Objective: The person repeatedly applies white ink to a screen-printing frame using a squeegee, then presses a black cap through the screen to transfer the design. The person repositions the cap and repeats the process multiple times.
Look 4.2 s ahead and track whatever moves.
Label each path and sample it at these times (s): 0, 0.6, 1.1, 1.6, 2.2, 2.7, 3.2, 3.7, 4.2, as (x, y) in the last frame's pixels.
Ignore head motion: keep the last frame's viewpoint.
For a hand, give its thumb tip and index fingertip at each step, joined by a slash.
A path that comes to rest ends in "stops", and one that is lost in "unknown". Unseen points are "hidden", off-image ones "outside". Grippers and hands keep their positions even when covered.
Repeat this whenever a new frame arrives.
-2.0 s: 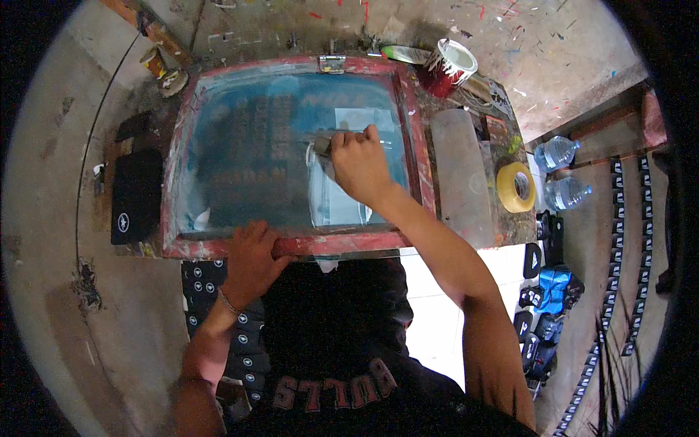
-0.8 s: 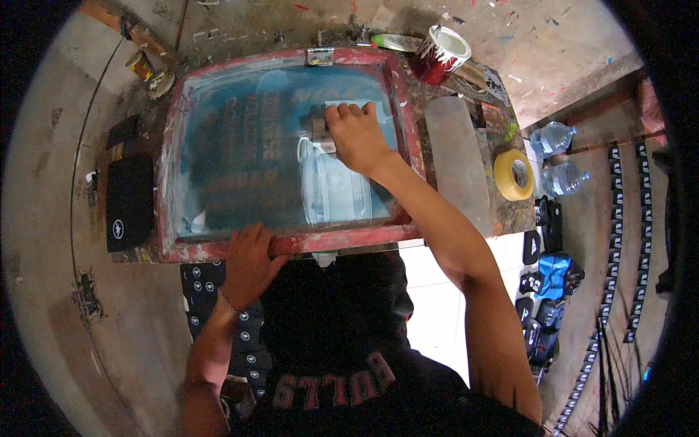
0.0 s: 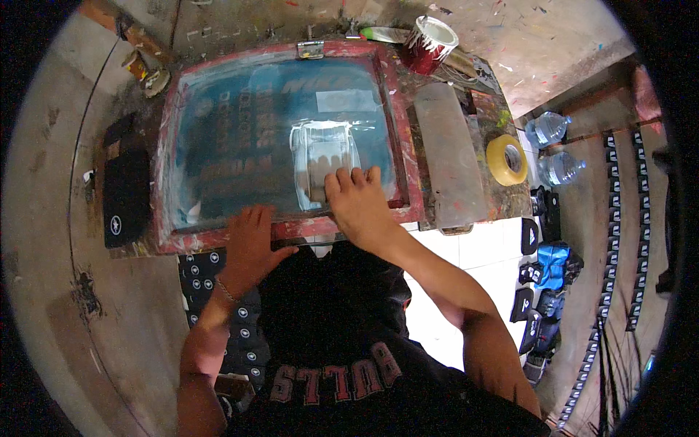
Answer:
red screen-printing frame with blue mesh: (284, 142) (276, 123) (270, 34) (219, 33) (286, 8) outside outside outside (284, 12)
small wooden squeegee: (330, 184) (332, 157) hidden hidden hidden hidden hidden hidden hidden
black cap panel with white star logo: hidden hidden (343, 138) (247, 197) (230, 236) (258, 363) (278, 362) (278, 362) hidden
left hand: (291, 247)/(272, 212) (269, 211)/(251, 171) (375, 216)/(365, 177) (281, 242)/(262, 216) (230, 297)/(230, 297) (283, 370)/(283, 375) (312, 381)/(318, 380) (230, 341)/(230, 343) (449, 210)/(451, 187)
right hand: (340, 200)/(335, 187) (309, 185)/(345, 156) outside/(364, 1) outside outside unknown

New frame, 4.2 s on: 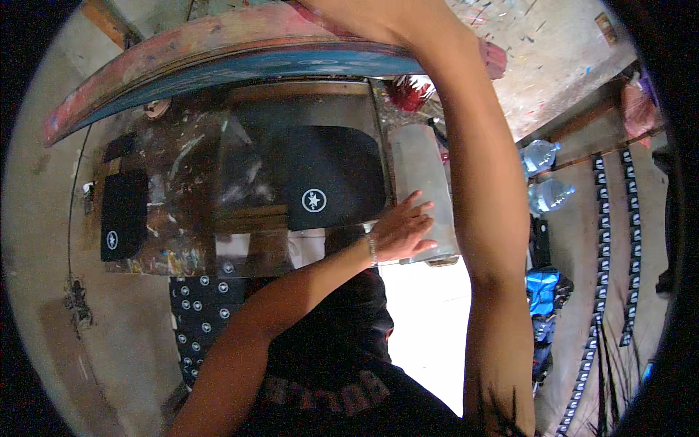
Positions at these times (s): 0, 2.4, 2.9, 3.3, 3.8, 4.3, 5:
red screen-printing frame with blue mesh: (278, 52) hidden hidden hidden (268, 113) (271, 172) (271, 175)
small wooden squeegee: hidden hidden hidden hidden hidden (314, 204) (313, 167)
translucent plastic sheet: (421, 186) (328, 208) (327, 207) (333, 206) (439, 187) stops
left hand: (430, 244)/(433, 221) (289, 226)/(288, 191) (289, 227)/(287, 192) (282, 209)/(282, 187) (210, 156)/(176, 87) (264, 270)/(253, 247) (266, 273)/(258, 253)

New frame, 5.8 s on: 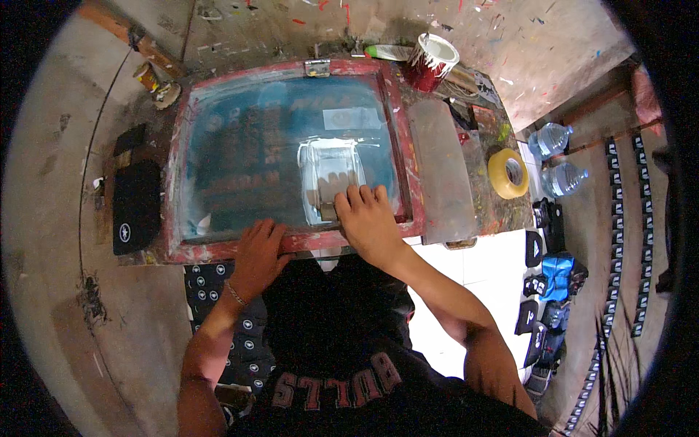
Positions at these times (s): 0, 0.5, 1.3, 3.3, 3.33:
red screen-printing frame with blue mesh: (291, 158) (281, 128) (244, 45) outside outside
small wooden squeegee: (340, 204) (340, 132) hidden hidden hidden
black cap panel with white star logo: (354, 165) (354, 165) (312, 168) (294, 402) (296, 402)
left hand: (293, 260)/(283, 229) (254, 206)/(245, 153) (342, 248)/(328, 216) (322, 392)/(327, 395) (324, 392)/(329, 394)
right hand: (349, 214)/(346, 204) (312, 156)/(360, 127) outside/(380, 10) outside outside

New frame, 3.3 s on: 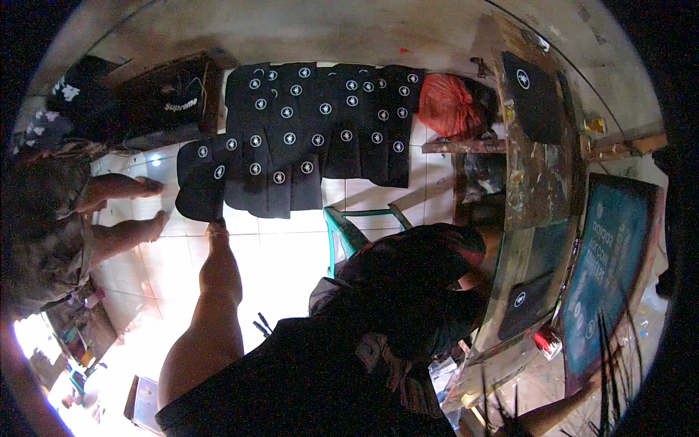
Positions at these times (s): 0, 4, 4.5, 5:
red screen-printing frame with blue mesh: (607, 271) hidden (607, 274) (559, 278)
translucent plastic sheet: hidden (518, 310) (526, 339) (530, 378)
left hand: (221, 225)/(218, 230) (498, 276)/(520, 271) (524, 299)/(534, 295) (554, 278)/(576, 266)

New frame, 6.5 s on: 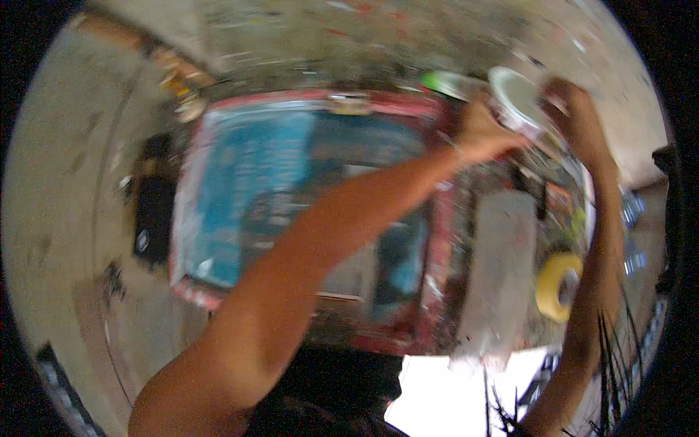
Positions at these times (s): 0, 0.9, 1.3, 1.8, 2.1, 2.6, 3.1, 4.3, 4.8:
red can of white ink: (513, 107) (259, 288) (249, 249) (242, 249) (234, 248) (234, 245) (234, 245) (237, 247) (244, 247)
ink-coated spoon: hidden (354, 160) (416, 151) (410, 154) (412, 148) (434, 139) (444, 142) (388, 201) (402, 177)
left hand: (529, 148)/(502, 96) (316, 273)/(270, 200) (296, 256)/(248, 199) (291, 255)/(237, 199) (285, 254)/(231, 200) (286, 254)/(231, 199) (284, 254)/(226, 199) (279, 262)/(221, 207) (280, 265)/(226, 204)
right hand: (550, 101)/(549, 88) (336, 216)/(319, 191) (454, 175)/(438, 145) (437, 188)/(421, 159) (435, 188)/(411, 159) (484, 216)/(460, 170) (509, 235)/(495, 190) (393, 244)/(380, 229) (431, 226)/(430, 205)

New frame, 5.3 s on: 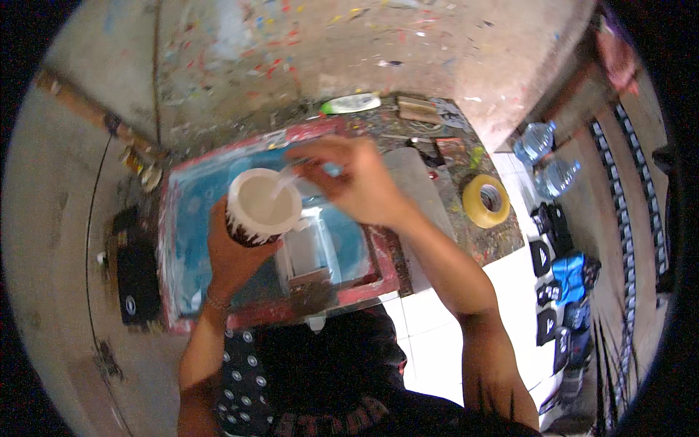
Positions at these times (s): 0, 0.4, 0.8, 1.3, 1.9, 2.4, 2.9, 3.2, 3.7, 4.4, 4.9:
red screen-printing frame with blue mesh: (273, 227) (273, 227) (273, 227) (273, 227) (273, 227) (273, 227) (273, 227) (273, 227) (273, 227) (273, 227) (256, 214)
small wooden squeegee: (312, 293) (312, 293) (312, 293) (312, 293) (301, 243) (297, 208) (299, 208) (295, 202) (298, 216) (314, 280) (288, 270)
red can of white ink: (262, 208) (335, 115) (385, 109) stops
ink-coated spoon: (286, 177) (393, 89) stops
left hand: (278, 242)/(238, 197) (344, 150)/(322, 111) (398, 124)/(368, 100) (271, 260)/(260, 242) (291, 323)/(277, 303) (293, 324)/(278, 304) (293, 323)/(277, 304) (292, 325)/(276, 304) (291, 326)/(276, 305) (280, 318)/(270, 298) (246, 304)/(229, 275)
right hand: (302, 173)/(292, 154) (450, 149)/(458, 119) (476, 229)/(476, 213) (318, 327)/(308, 295) (321, 248)/(309, 233) (309, 210)/(302, 196) (313, 216)/(303, 199) (306, 210)/(297, 191) (314, 221)/(302, 206) (326, 289)/(314, 274) (284, 293)/(294, 247)

